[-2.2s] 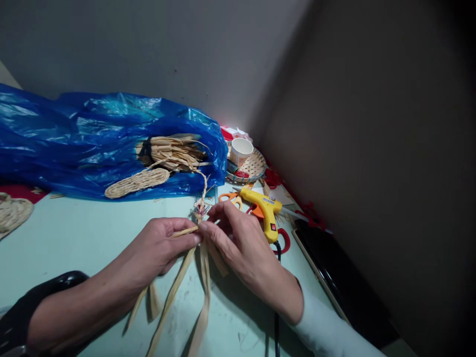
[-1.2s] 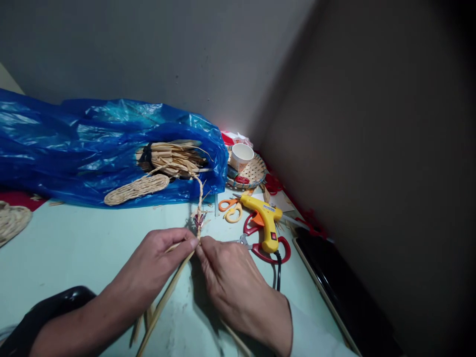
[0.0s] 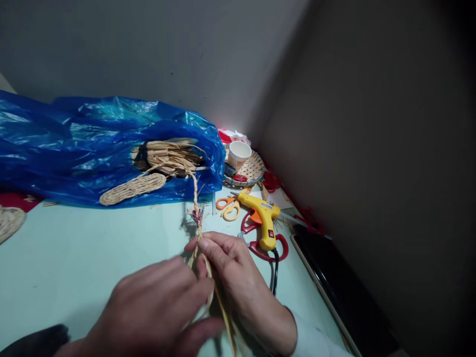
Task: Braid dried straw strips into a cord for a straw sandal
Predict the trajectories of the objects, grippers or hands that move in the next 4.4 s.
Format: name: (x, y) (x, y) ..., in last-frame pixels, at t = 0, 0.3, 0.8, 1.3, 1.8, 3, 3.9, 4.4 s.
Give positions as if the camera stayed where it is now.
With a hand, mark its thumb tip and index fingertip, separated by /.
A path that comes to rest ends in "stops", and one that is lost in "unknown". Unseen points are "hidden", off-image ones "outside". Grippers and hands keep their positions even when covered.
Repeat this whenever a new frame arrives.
braided straw cord: (199, 233) (200, 234) (196, 238) (195, 236) (194, 236) (198, 239) (197, 241) (198, 247)
right hand: (197, 236)/(187, 256) (198, 234)/(194, 266) (199, 241)/(201, 253) (200, 259)/(201, 269) (192, 266)/(192, 267) (199, 252)/(201, 282) (200, 257)/(192, 284) (209, 263)/(210, 276)

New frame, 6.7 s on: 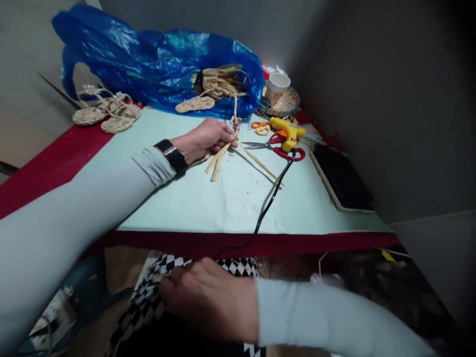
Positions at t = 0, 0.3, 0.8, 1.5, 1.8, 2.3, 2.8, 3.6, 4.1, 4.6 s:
braided straw cord: (235, 137) (235, 137) (235, 131) (235, 129) (236, 126) (236, 130) stops
loose dried straw strip: hidden (153, 277) (280, 135) (254, 131) (248, 137) (247, 152) (247, 151) hidden hidden hidden
left hand: (239, 135)/(239, 137) (243, 134)/(241, 134) (243, 134)/(235, 140) (242, 128)/(236, 139) (244, 128)/(237, 140) (241, 131)/(235, 140) (242, 128)/(239, 137) (244, 131)/(236, 137) (244, 135)/(232, 144) (238, 137)/(231, 147)
right hand: (183, 287)/(179, 299) (186, 296)/(188, 300) (251, 120)/(243, 133) (247, 123)/(248, 118) (242, 133)/(242, 134) (238, 139)/(238, 143) (242, 136)/(236, 144) (238, 139)/(240, 142) (238, 137)/(240, 147) (237, 137)/(238, 145)

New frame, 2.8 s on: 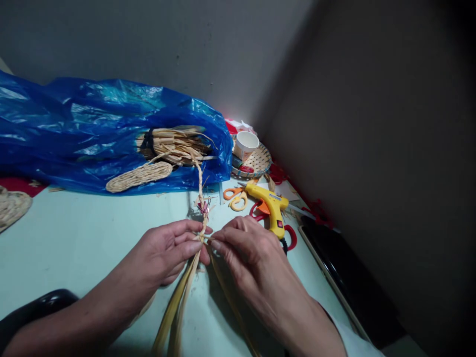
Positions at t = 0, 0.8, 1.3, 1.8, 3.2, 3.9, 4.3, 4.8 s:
left hand: (214, 240)/(210, 235) (217, 243)/(205, 229) (217, 248)/(199, 249) (208, 251)/(198, 269) (200, 290)/(206, 289) (203, 278)/(214, 276) (207, 312)/(226, 282) (223, 248)/(212, 234)
right hand: (213, 245)/(205, 260) (209, 242)/(211, 252) (209, 241)/(212, 263) (206, 242)/(209, 262) (212, 238)/(215, 257) (208, 244)/(208, 264) (211, 241)/(209, 260) (216, 238)/(211, 258)

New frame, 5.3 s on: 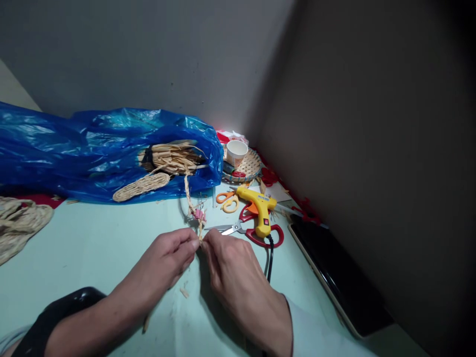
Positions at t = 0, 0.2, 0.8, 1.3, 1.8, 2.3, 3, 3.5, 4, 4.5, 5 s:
left hand: (208, 239)/(195, 256) (204, 245)/(193, 257) (206, 244)/(194, 256) (202, 249)/(187, 279) unknown
right hand: (210, 248)/(204, 261) (219, 257)/(205, 258) (193, 255)/(190, 255) (202, 244)/(209, 268) (195, 243)/(196, 265) (205, 253)/(198, 275) (191, 287)/(184, 289) (196, 249)/(200, 270) (203, 253)/(201, 280) (198, 251)/(191, 283) (199, 254)/(200, 284)

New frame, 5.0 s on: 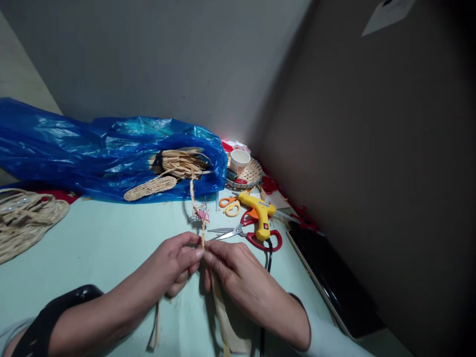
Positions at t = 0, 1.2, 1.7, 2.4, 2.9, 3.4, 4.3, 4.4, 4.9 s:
left hand: (213, 245)/(205, 246) (204, 253)/(195, 265) (195, 257)/(189, 285) (197, 245)/(194, 258) (213, 257)/(193, 268) (205, 260)/(182, 276) (201, 268)/(188, 280) (202, 268)/(193, 279) (200, 264)/(189, 285)
right hand: (204, 251)/(204, 279) (201, 251)/(200, 256) (195, 252)/(202, 281) (194, 247)/(199, 273) (201, 260)/(197, 275) (216, 294)/(201, 290) (189, 294)/(189, 294) (193, 270)/(202, 283) (198, 262)/(202, 290)

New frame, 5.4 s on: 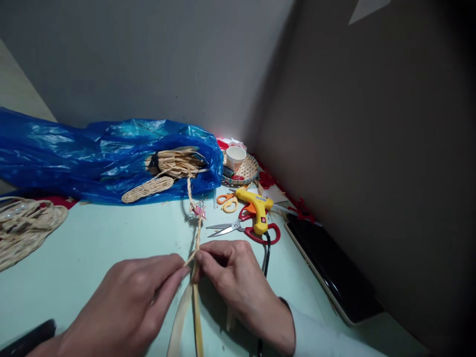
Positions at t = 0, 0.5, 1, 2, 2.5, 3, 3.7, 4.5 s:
braided straw cord: (198, 236) (196, 235) (197, 240) (192, 242) (193, 242) (196, 242) (193, 242) (194, 248)
left hand: (188, 274)/(185, 294) (195, 250)/(194, 260) (209, 258)/(196, 270) (201, 266)/(197, 268) (203, 270)/(194, 267) unknown
right hand: (198, 253)/(196, 281) (193, 250)/(197, 279) (206, 269)/(204, 288) (195, 258)/(193, 276) (193, 263)/(197, 292) (197, 263)/(198, 284) (191, 266)/(189, 280) (203, 285)/(199, 297)

